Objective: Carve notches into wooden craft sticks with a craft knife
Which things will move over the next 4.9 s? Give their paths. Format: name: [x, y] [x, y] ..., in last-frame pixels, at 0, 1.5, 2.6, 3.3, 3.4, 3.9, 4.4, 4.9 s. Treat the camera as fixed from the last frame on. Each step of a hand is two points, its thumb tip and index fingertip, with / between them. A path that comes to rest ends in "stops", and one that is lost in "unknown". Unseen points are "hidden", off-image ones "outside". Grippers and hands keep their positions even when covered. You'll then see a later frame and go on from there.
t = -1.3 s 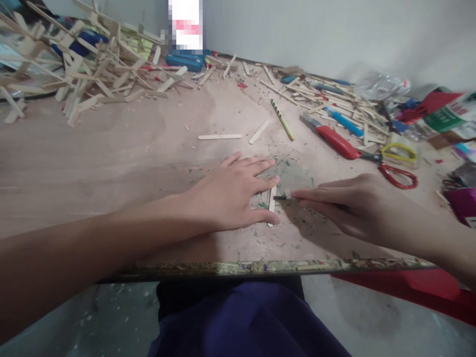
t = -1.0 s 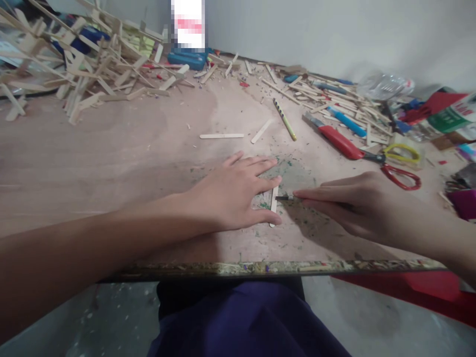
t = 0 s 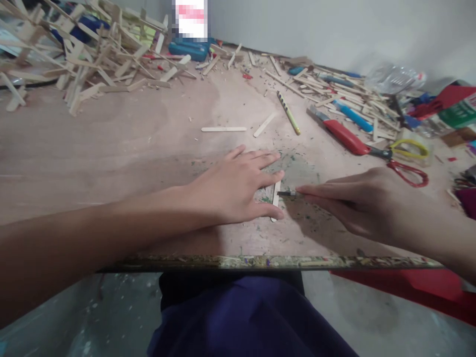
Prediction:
craft knife: [327, 198] [327, 193] [327, 198] [330, 197] [330, 197] [328, 197] [336, 166] [345, 132]
left hand: [281, 216]/[281, 177] [280, 215]/[281, 176] [277, 215]/[278, 177] [262, 192]/[257, 196] [260, 189]/[253, 200] [265, 203]/[257, 203] [263, 201]/[257, 200] [253, 192]/[257, 196]

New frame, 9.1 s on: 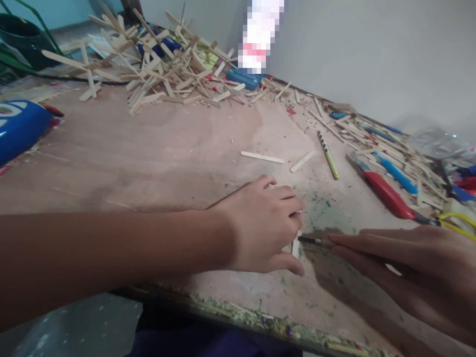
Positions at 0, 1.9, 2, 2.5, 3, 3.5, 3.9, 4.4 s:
left hand: [306, 270]/[290, 224] [303, 272]/[290, 223] [304, 270]/[289, 223] [301, 273]/[291, 222] [295, 272]/[294, 222] stops

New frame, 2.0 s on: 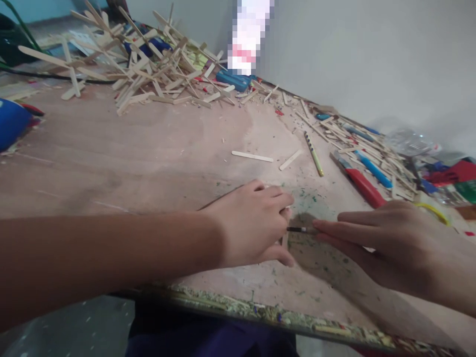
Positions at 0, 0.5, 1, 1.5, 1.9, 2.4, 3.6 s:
craft knife: [342, 240] [340, 241] [340, 241] [338, 238] [339, 241] [340, 239] [348, 227]
wooden craft stick: [285, 235] [283, 237] [281, 237] [282, 237] [282, 237] [282, 236] [296, 218]
left hand: [293, 262]/[280, 218] [291, 265]/[281, 217] [286, 263]/[284, 217] [286, 266]/[284, 218] [286, 266]/[284, 217] [286, 266]/[285, 216] [280, 216]/[277, 223]
right hand: [332, 235]/[331, 252] [326, 240]/[307, 235] [322, 238]/[308, 237] [320, 241]/[304, 235] [318, 243]/[304, 238] [318, 238]/[306, 234] [334, 232]/[318, 225]

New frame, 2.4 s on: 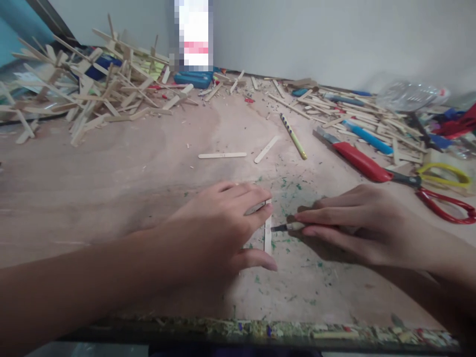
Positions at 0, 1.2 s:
craft knife: [326, 227] [332, 212]
wooden craft stick: [268, 233] [276, 211]
left hand: [276, 265]/[269, 210] [256, 213]/[257, 221]
right hand: [302, 231]/[289, 228] [317, 221]/[300, 215]

